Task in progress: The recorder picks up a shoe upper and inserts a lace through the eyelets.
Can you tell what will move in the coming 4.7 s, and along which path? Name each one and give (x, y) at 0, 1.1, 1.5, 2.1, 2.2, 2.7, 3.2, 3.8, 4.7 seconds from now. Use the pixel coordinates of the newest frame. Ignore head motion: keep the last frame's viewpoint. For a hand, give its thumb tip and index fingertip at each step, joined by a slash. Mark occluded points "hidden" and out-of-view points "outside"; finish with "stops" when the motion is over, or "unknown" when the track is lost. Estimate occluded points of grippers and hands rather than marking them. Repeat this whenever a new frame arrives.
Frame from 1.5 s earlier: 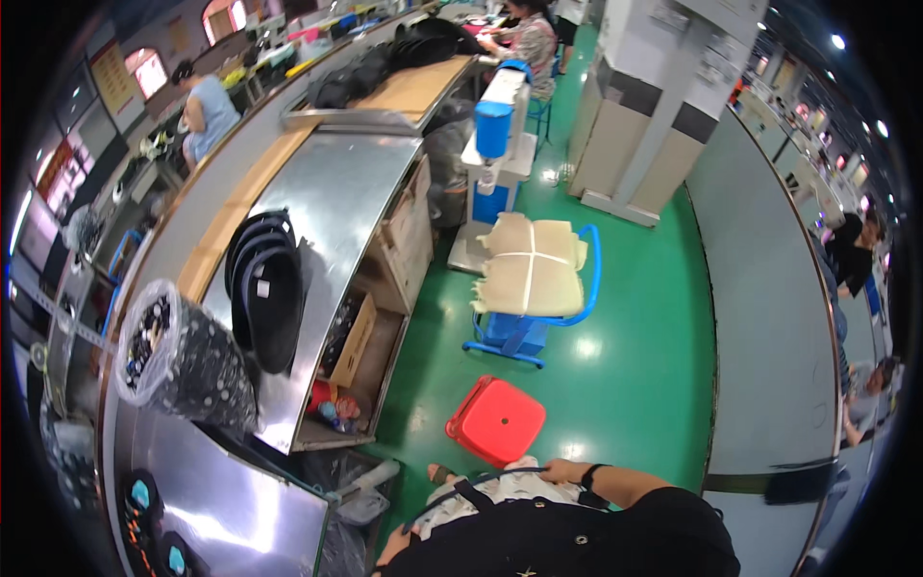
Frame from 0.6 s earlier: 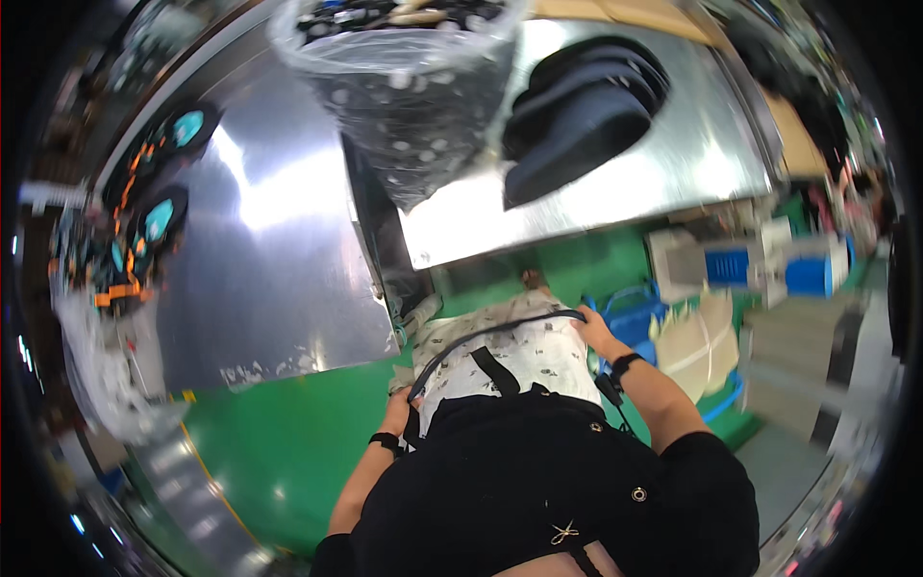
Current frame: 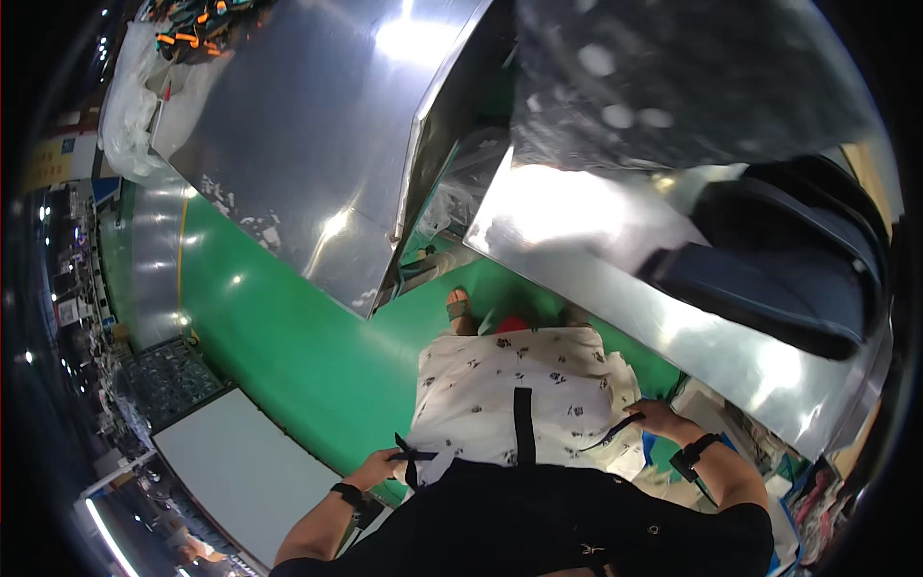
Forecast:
navy shoe upper with blue accents: (757, 296) (757, 296) (757, 296) (584, 346) (494, 318) (474, 310) (472, 310) (464, 314) (464, 314)
bundle of navy shoelaces: (613, 430) (504, 353) (496, 373) (496, 373) (496, 373) (496, 373) (496, 373) (493, 384) (487, 383)
left hand: (405, 463)/(406, 454) (416, 411)/(408, 385) (434, 377)/(433, 355) (449, 318)/(460, 287) (417, 337)/(422, 273) (445, 303)/(435, 279) (431, 297)/(424, 271) (460, 393)/(471, 380) (456, 413)/(466, 390)
right hand: (627, 427)/(621, 412) (601, 414)/(599, 380) (773, 313)/(845, 287) (605, 420)/(631, 423) (535, 374)/(558, 364) (479, 288)/(496, 258) (503, 304)/(507, 283) (503, 394)/(510, 390) (490, 393)/(485, 385)

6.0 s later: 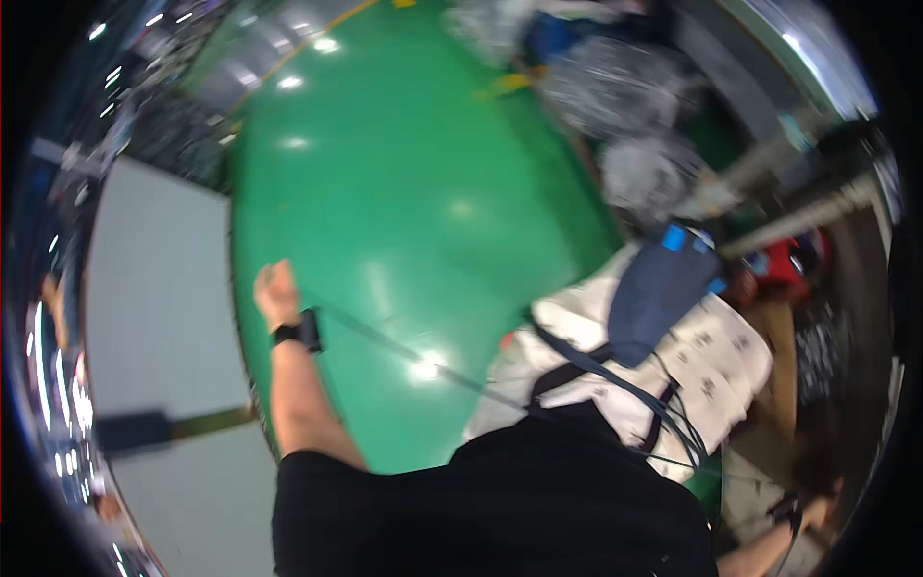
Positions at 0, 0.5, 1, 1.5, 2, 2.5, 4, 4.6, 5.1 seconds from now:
single navy shoelace: (461, 379) (628, 414) (628, 414) (625, 405) (642, 402) (638, 400) (738, 361) (739, 374) (738, 374)
left hand: (265, 269)/(274, 265) (619, 276)/(619, 269) (651, 296)/(650, 292) (648, 289)/(640, 285) (655, 293)/(672, 282) (653, 289)/(657, 277) (670, 286)/(663, 281) (643, 282)/(656, 273) (677, 277)/(668, 281)
right hand: (834, 455)/(840, 446) (701, 334)/(701, 320) (674, 327)/(675, 331) (679, 333)/(679, 328) (686, 326)/(695, 308) (678, 328)/(682, 315) (697, 301)/(693, 302) (690, 299)/(695, 300) (666, 326)/(674, 323)

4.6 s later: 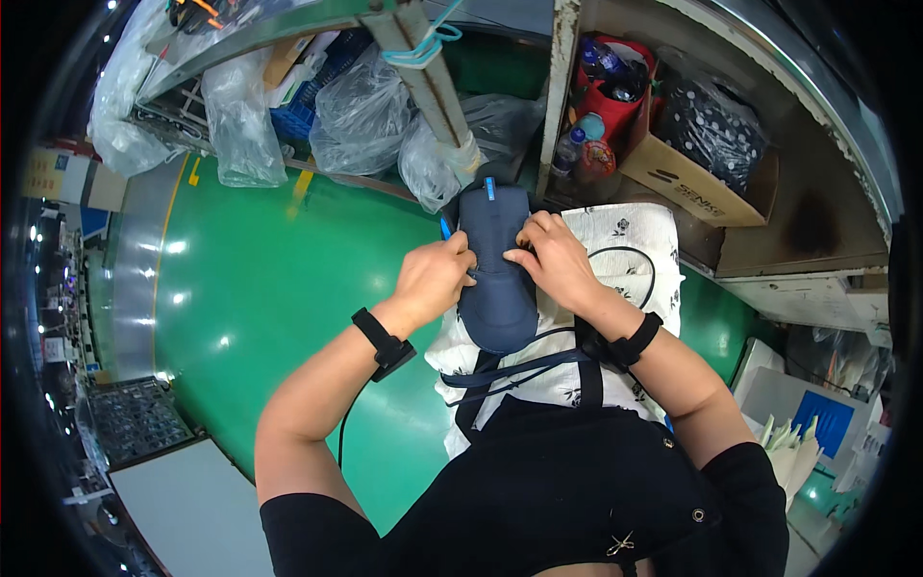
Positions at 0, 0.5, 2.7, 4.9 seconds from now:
single navy shoelace: (635, 252) (633, 255) (506, 269) (489, 277)
left hand: (467, 282)/(469, 266) (484, 251)/(484, 260) (262, 267)/(265, 252) (253, 324)/(248, 316)
right hand: (516, 252)/(524, 246) (507, 304)/(512, 294) unknown

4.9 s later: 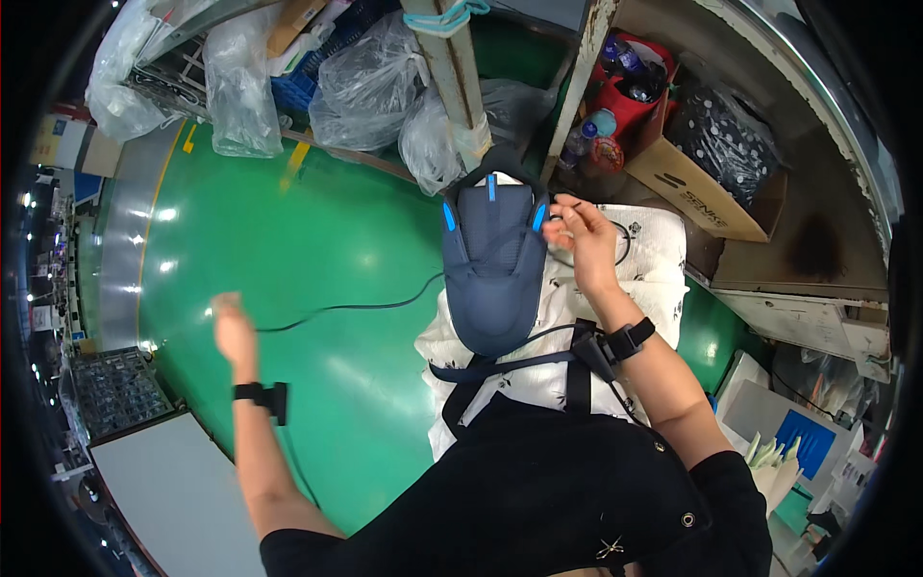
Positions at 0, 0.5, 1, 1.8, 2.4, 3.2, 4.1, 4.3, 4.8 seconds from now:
single navy shoelace: (483, 268) (493, 269) (492, 269) (494, 267) (494, 253) stops
left hand: (232, 305)/(227, 296) (446, 261)/(446, 255) (454, 269)/(446, 270) (465, 266)/(465, 253) (486, 248)/(479, 246) (399, 249)/(406, 227) (456, 257)/(454, 261) (456, 259)/(453, 260) (453, 252)/(448, 254)
right hand: (567, 209)/(557, 203) (536, 268)/(535, 272) (540, 264)/(541, 259) (536, 265)/(538, 254) (508, 254)/(513, 255) (667, 207)/(659, 192) (543, 255)/(542, 257) (542, 251)/(545, 261) (546, 248)/(551, 242)

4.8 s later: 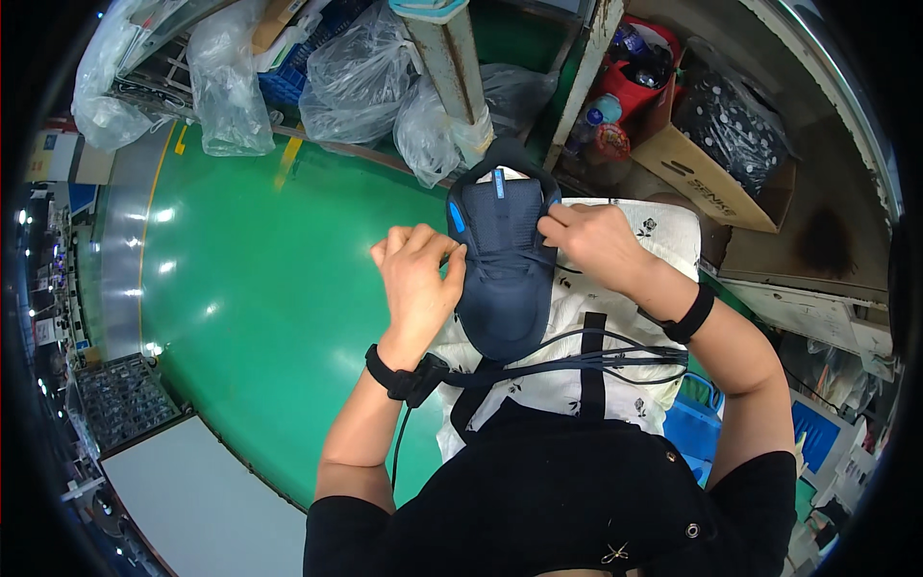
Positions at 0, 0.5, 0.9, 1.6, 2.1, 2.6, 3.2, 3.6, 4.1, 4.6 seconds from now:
single navy shoelace: (505, 255) (504, 253) (501, 256) (528, 275) (536, 241) (520, 229) (501, 244) (506, 233) (507, 239) (509, 250)
left hand: (461, 251)/(455, 254) (459, 251)/(457, 235) (497, 228)/(495, 220) (507, 231)/(501, 203) (502, 234)/(508, 223) (505, 197)/(502, 194) (475, 243)/(470, 233) (495, 230)/(486, 224) (226, 252)/(223, 262) (480, 278)/(486, 264)
right hand: (559, 246)/(564, 239) (555, 253)/(559, 238) (520, 285)/(528, 280) (542, 288)/(541, 284) (554, 252)/(549, 249) (538, 226)/(540, 223) (510, 226)/(513, 207) (517, 225)/(525, 219) (775, 211)/(775, 220) (552, 279)/(552, 267)

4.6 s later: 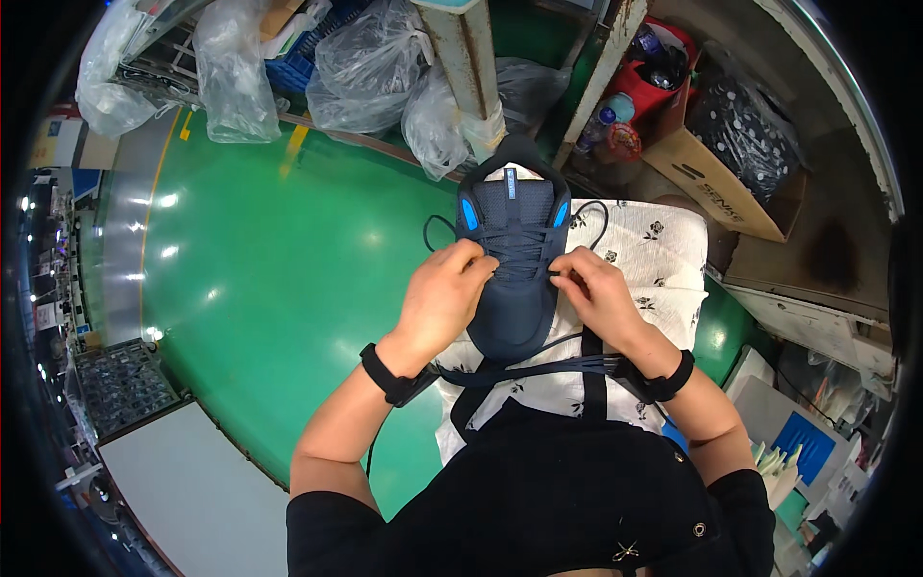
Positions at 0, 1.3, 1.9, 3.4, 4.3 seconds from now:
left hand: (486, 278)/(492, 264) (472, 279)/(466, 255) (490, 280)/(499, 278) (184, 262)/(189, 251) (476, 259)/(472, 250)
right hand: (559, 282)/(559, 269) (569, 259)/(569, 252) (554, 273)/(561, 270) (543, 240)/(549, 242) (530, 278)/(553, 266)

